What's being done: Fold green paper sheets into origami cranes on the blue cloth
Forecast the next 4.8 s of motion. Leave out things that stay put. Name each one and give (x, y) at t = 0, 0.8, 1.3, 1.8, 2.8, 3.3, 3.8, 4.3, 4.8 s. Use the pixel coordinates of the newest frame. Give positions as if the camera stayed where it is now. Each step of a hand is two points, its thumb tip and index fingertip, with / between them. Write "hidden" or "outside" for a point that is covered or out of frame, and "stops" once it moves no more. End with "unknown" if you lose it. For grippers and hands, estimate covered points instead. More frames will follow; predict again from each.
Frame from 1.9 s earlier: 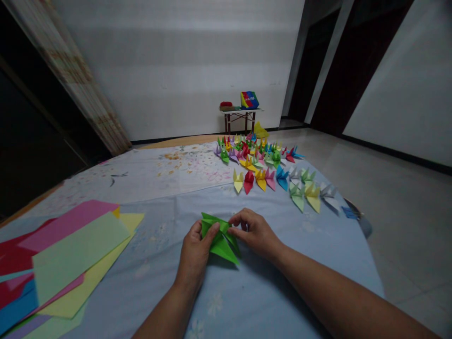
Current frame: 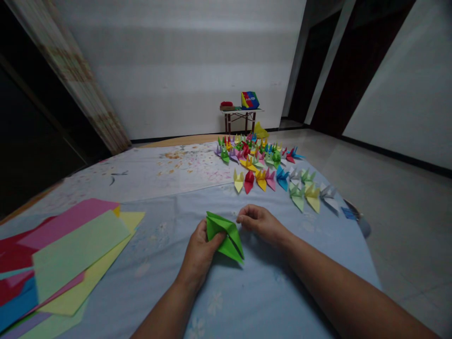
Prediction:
bright green folded origami paper: (225, 236) (224, 242) (224, 245) (223, 249) (228, 231) (227, 235) (222, 246) stops
left hand: (227, 232)/(222, 222) (223, 226)/(219, 226) (223, 226)/(220, 229) (222, 225)/(219, 232) (217, 222)/(227, 220) (219, 222)/(218, 218) (216, 223)/(212, 224) (214, 222)/(211, 226) (209, 220)/(209, 221)
right hand: (237, 218)/(239, 221) (228, 232)/(233, 234) (228, 232)/(231, 236) (227, 235)/(232, 240) (232, 220)/(237, 225) (231, 225)/(236, 229) (228, 236)/(232, 239) stops

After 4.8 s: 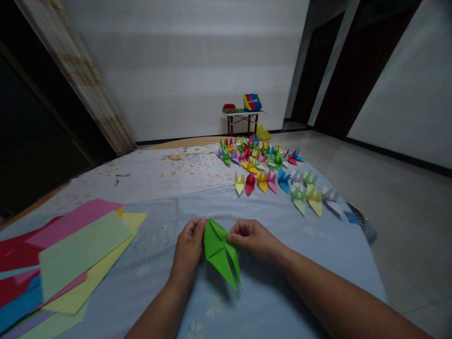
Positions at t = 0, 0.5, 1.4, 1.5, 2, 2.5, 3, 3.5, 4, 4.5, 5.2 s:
bright green folded origami paper: (221, 250) (228, 238) (228, 251) (227, 252) (227, 252) (227, 252) (227, 253) (226, 254) (227, 253) (231, 256) (229, 252)
left hand: (209, 222)/(210, 224) (218, 226)/(223, 223) (216, 236)/(218, 240) (216, 239)/(219, 237) (217, 245)/(221, 232) (215, 247)/(221, 235) (214, 246)/(220, 232) (212, 247)/(218, 232) (215, 246)/(220, 230) (223, 245)/(221, 228) (219, 279)/(223, 253)
right hand: (225, 239)/(232, 242) (232, 227)/(238, 233) (230, 246)/(222, 245) (231, 246)/(220, 241) (232, 246)/(220, 233) (231, 246)/(220, 233) (232, 245)/(220, 232) (231, 245)/(218, 231) (234, 243)/(224, 232) (235, 243)/(227, 236) (235, 242)/(227, 236)

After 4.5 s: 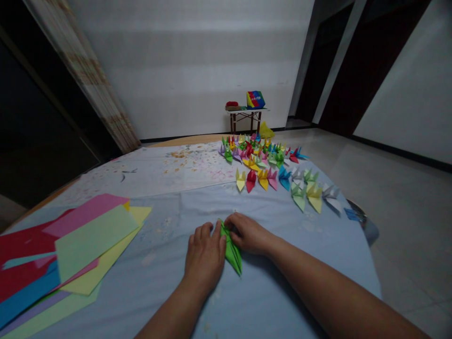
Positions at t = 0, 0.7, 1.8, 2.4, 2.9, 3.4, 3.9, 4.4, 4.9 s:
bright green folded origami paper: (230, 248) (229, 244) (229, 245) (228, 231) (227, 227) (228, 227) (230, 227) (229, 232) (228, 232)
left hand: (223, 238)/(221, 222) (219, 268)/(223, 245) (218, 243)/(220, 249) (231, 236)/(223, 216) (229, 235)/(224, 215) (228, 237)/(224, 216) (228, 239)/(225, 218) (225, 229)/(225, 218) (223, 229)/(224, 220)
right hand: (234, 235)/(227, 229) (235, 235)/(227, 230) (235, 236)/(225, 237) (228, 222)/(231, 226) (227, 229)/(228, 229) (226, 231)/(227, 232) (224, 229)/(227, 235) stops

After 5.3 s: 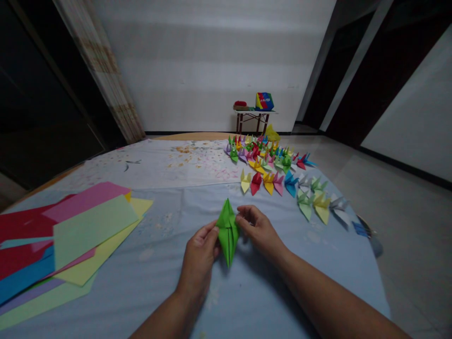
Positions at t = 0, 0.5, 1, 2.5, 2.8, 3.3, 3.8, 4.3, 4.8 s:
bright green folded origami paper: (227, 232) (230, 241) stops
left hand: (222, 228)/(224, 220) (221, 241)/(221, 234) (222, 240)/(223, 228) (216, 265)/(234, 245) (214, 266)/(235, 245) (215, 266)/(232, 244) (219, 272)/(233, 246) (216, 285)/(237, 256) (214, 292)/(240, 268)
right hand: (237, 219)/(238, 212) (235, 233)/(236, 227) (231, 236)/(231, 234) (231, 236)/(231, 233) (231, 235)/(231, 233) (234, 237)/(231, 234) (233, 244)/(231, 234) stops

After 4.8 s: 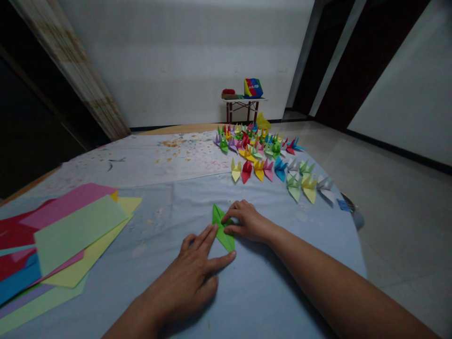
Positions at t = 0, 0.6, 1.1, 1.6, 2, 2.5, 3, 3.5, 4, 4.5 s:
left hand: (208, 277)/(232, 252) (222, 269)/(231, 239) (219, 270)/(231, 239) (218, 267)/(231, 239) unknown
right hand: (225, 232)/(222, 222) (225, 232)/(222, 223) (215, 218)/(221, 223) (215, 216)/(218, 220) (216, 214)/(218, 219) (216, 214)/(219, 217) (216, 215)/(220, 218) (216, 213)/(219, 216) (218, 212)/(220, 208) (216, 211)/(220, 208)

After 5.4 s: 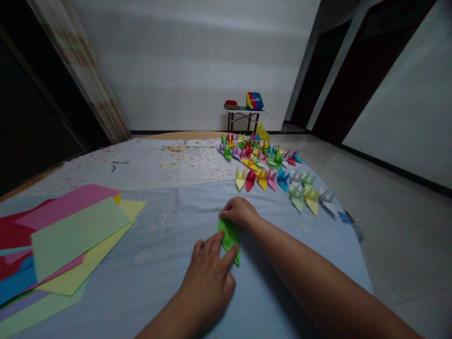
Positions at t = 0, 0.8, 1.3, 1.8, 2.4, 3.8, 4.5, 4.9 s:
left hand: (230, 273)/(239, 247) (226, 274)/(239, 246) (228, 274)/(239, 246) (226, 273)/(239, 247) (224, 268)/(227, 242) (222, 266)/(231, 242) (224, 267)/(231, 243) (219, 269)/(230, 244)
right hand: (222, 216)/(225, 215) (229, 220)/(228, 219) (221, 217)/(224, 215) (226, 212)/(226, 213) (232, 233)/(229, 230) (233, 240)/(218, 228) (228, 236)/(218, 219) (232, 231)/(222, 221)

